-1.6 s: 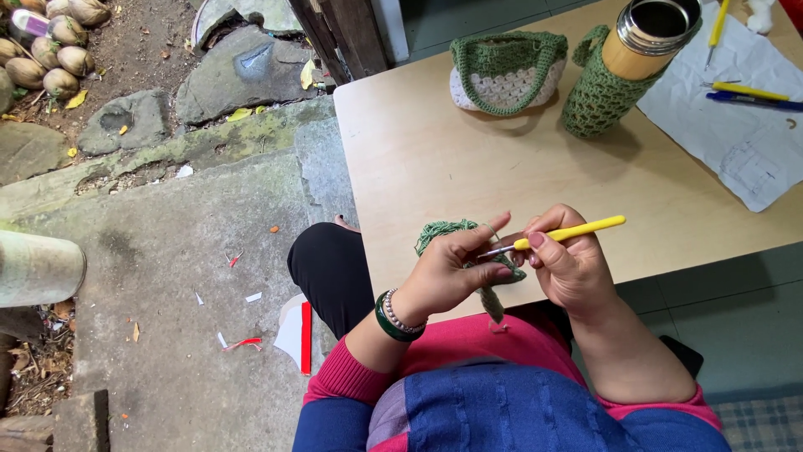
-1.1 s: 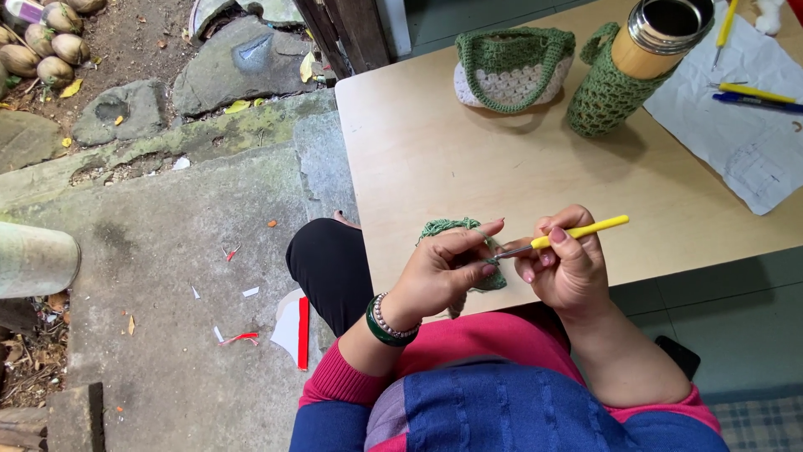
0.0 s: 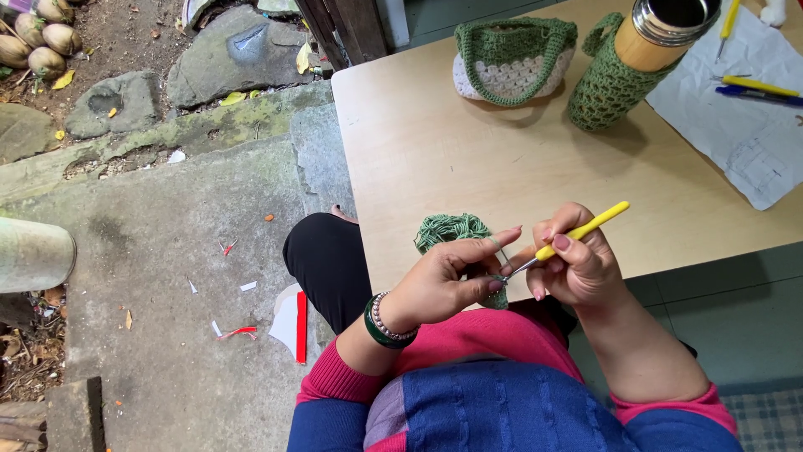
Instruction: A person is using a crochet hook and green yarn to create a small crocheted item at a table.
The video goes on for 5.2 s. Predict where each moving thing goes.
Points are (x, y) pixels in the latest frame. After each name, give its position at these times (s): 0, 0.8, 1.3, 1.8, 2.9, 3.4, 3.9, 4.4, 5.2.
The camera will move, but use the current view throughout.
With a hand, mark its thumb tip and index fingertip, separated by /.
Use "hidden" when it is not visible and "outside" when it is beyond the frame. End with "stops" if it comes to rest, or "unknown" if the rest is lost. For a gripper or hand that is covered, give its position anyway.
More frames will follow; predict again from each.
yellow-handled crochet hook: (570, 237) (579, 247) (567, 256) (577, 260) (580, 249) (590, 249) (575, 274) (526, 301) (543, 300)
small green crochet piece: (492, 291) (493, 293) (492, 282) (495, 282) (499, 298) (497, 304) (499, 286) (492, 275) (489, 277)
left hand: (506, 285)/(518, 233) (507, 290)/(527, 243) (502, 273)/(518, 232) (503, 281)/(498, 207) (511, 289)/(517, 225) (509, 293)/(519, 231) (506, 273)/(513, 220) (514, 261)/(501, 193) (499, 275)/(504, 210)
right hand: (557, 238)/(553, 237) (553, 256)/(545, 253) (537, 259)/(534, 258) (565, 260)/(560, 254) (576, 248)/(564, 247) (575, 255)/(564, 253) (542, 271)/(540, 266) (509, 272)/(507, 267) (523, 292)/(514, 295)

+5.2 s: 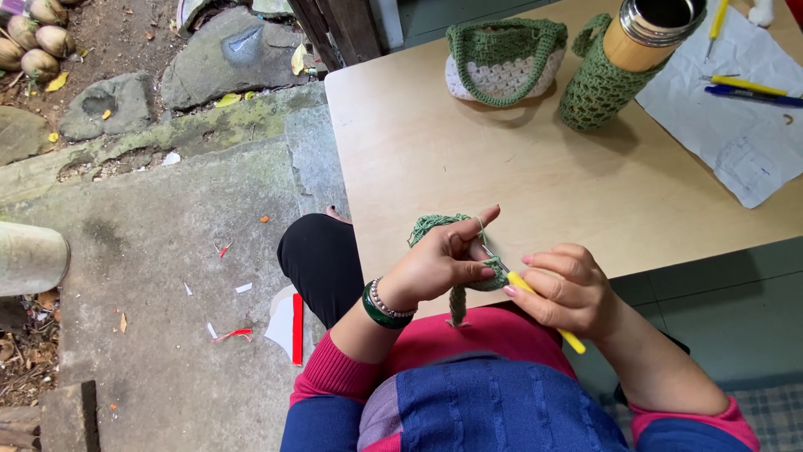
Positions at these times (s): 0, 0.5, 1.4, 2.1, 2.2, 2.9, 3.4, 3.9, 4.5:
yellow-handled crochet hook: (534, 299) (560, 273) (529, 249) (577, 284) (577, 287) (570, 306) (570, 290) (562, 308) (573, 306)
small green crochet piece: (482, 276) (495, 272) (481, 254) (475, 298) (473, 302) (461, 310) (483, 291) (469, 301) (485, 302)
left hand: (492, 274)/(497, 210) (510, 272)/(520, 226) (505, 247)/(476, 206) (489, 289)/(492, 221) (487, 291)/(496, 230) (490, 293)/(506, 233) (497, 280)/(498, 215) (490, 288)/(495, 222) (500, 289)/(513, 223)
right hand: (515, 291)/(506, 294) (546, 272)/(535, 264) (534, 245)/(524, 235) (556, 294)/(547, 284) (556, 298)/(547, 290) (545, 316)/(536, 307) (548, 288)/(542, 279) (536, 305)/(533, 299) (547, 308)/(540, 300)

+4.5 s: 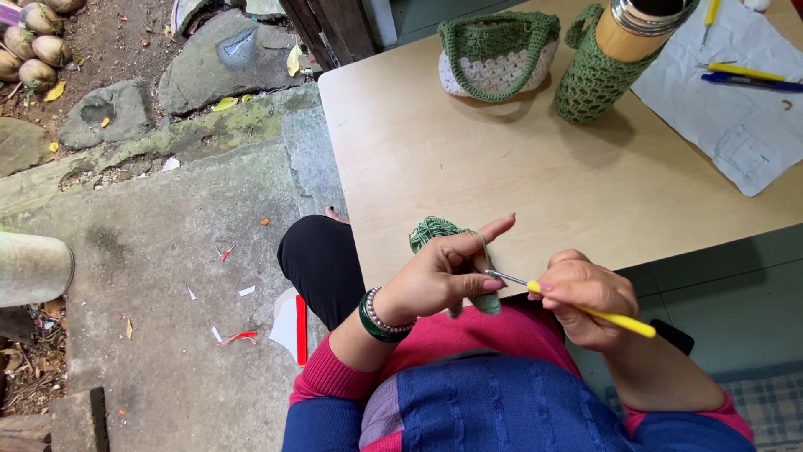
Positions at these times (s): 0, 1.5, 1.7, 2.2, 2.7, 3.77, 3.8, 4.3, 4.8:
yellow-handled crochet hook: (570, 301) (567, 286) (569, 293) (563, 306) (560, 315) (550, 238) (552, 238) (572, 240) (577, 253)
small green crochet piece: (482, 299) (479, 288) (476, 297) (472, 304) (469, 302) (495, 274) (495, 274) (488, 279) (485, 283)
left hand: (497, 286)/(508, 220) (492, 288)/(487, 210) (489, 292)/(496, 215) (488, 299)/(517, 242) (486, 299)/(518, 241) (506, 270)/(489, 195) (509, 272)/(492, 195) (491, 272)/(489, 203) (489, 278)/(492, 212)
right hand: (544, 303)/(537, 296) (540, 293)/(537, 285) (541, 301)/(536, 295) (537, 310)/(528, 304) (536, 314)/(525, 306) (537, 233)/(537, 234) (536, 233)/(536, 234) (554, 234)/(558, 236) (555, 252)/(556, 252)

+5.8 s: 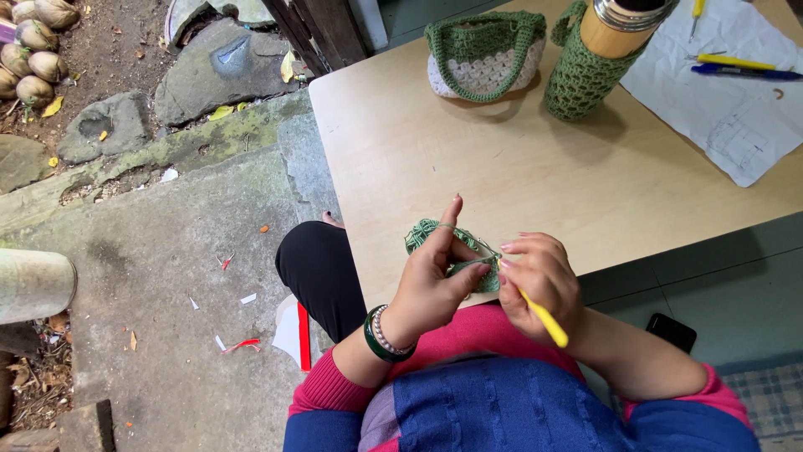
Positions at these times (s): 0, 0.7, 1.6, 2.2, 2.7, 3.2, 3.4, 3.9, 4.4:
yellow-handled crochet hook: (529, 301) (568, 298) (522, 248) (540, 255) (542, 252) (573, 278) (577, 276) (555, 240) (576, 251)
small green crochet piece: (482, 275) (472, 276) (481, 260) (471, 258) (469, 272) (463, 290) (462, 292) (482, 286) (484, 288)
left hand: (481, 269)/(456, 202) (476, 269)/(480, 218) (483, 244)/(442, 215) (475, 250)/(443, 215) (483, 268)/(447, 203) (477, 287)/(476, 223) (480, 292)/(485, 227) (487, 281)/(485, 220) (489, 284)/(491, 223)
right hand: (496, 276)/(497, 269) (540, 302)/(533, 289) (515, 240)/(509, 236) (527, 251)/(520, 242) (535, 257)/(527, 247) (555, 291)/(547, 283) (562, 286)/(553, 278) (541, 239)/(537, 239) (544, 253)/(542, 254)

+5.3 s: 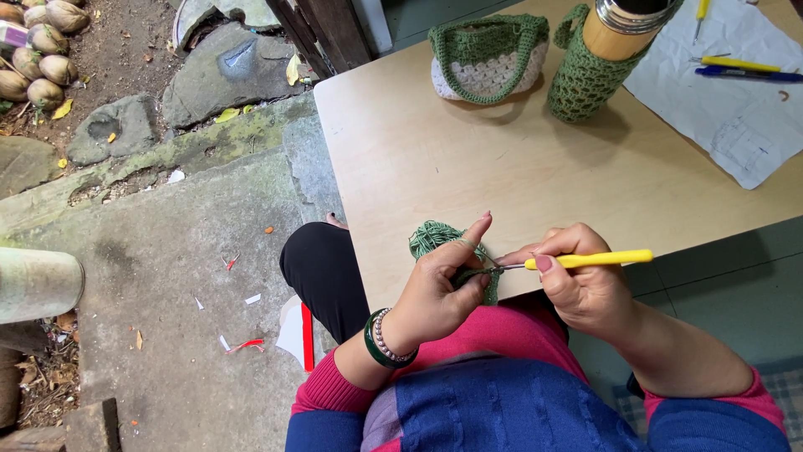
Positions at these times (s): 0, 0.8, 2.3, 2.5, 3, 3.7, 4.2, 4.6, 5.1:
yellow-handled crochet hook: (572, 261) (533, 309) (542, 257) (556, 269) (569, 296) (568, 298) (553, 271) (554, 241) (567, 252)
small green crochet piece: (482, 282) (469, 290) (471, 262) (473, 275) (459, 290) (457, 291) (475, 286) (484, 283) (479, 288)
left hand: (484, 282)/(488, 220) (476, 279)/(484, 219) (488, 259)/(463, 207) (490, 275)/(464, 211) (477, 292)/(490, 232) (474, 292)/(500, 244) (503, 288)/(515, 242) (488, 279)/(494, 241) (486, 289)/(495, 238)
right hand: (541, 256)/(539, 257) (498, 306)/(498, 305) (537, 258)/(532, 247) (541, 274)/(539, 260) (542, 302)/(537, 294) (542, 304)/(536, 296) (539, 277)/(532, 270) (544, 239)/(541, 239) (550, 251)/(549, 251)

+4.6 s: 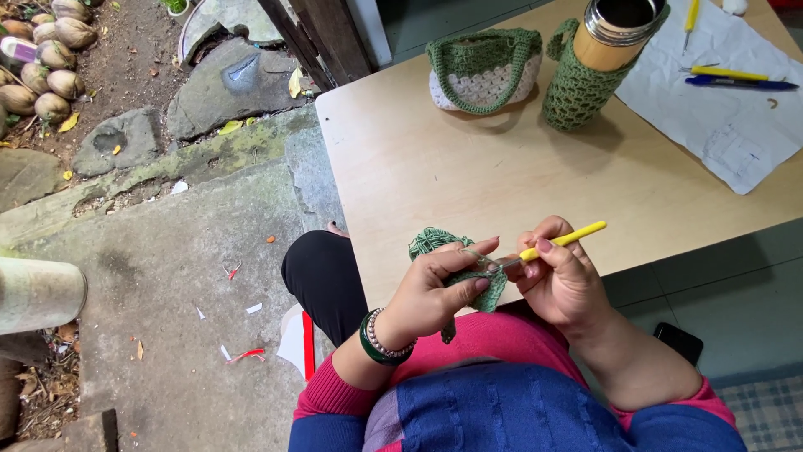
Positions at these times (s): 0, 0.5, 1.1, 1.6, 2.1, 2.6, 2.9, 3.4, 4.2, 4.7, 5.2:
yellow-handled crochet hook: (552, 244) (565, 254) (564, 266) (519, 309) (565, 304) (531, 256) (515, 258) (558, 280) (564, 279) (558, 242) (569, 259)
small green crochet piece: (483, 285) (478, 289) (481, 282) (474, 285) (474, 280) (475, 265) (470, 261) (467, 282) (477, 293) (487, 297) (486, 289)
left hand: (488, 281)/(493, 244) (485, 291)/(493, 241) (480, 276)/(492, 236) (488, 270)/(492, 225) (478, 271)/(483, 229) (484, 261)/(487, 238) (484, 255)/(454, 218) (488, 285)/(464, 219) (495, 299)/(501, 245) (481, 291)/(491, 252) (485, 282)/(497, 258)
right hand: (542, 242)/(539, 242) (548, 254)/(547, 254) (529, 261)/(528, 262) (489, 286)/(492, 289) (538, 302)/(532, 293) (518, 252)/(507, 245) (515, 255)/(501, 243) (529, 288)/(526, 275) (549, 282)/(528, 284) (546, 242)/(538, 244) (536, 258)/(528, 258)

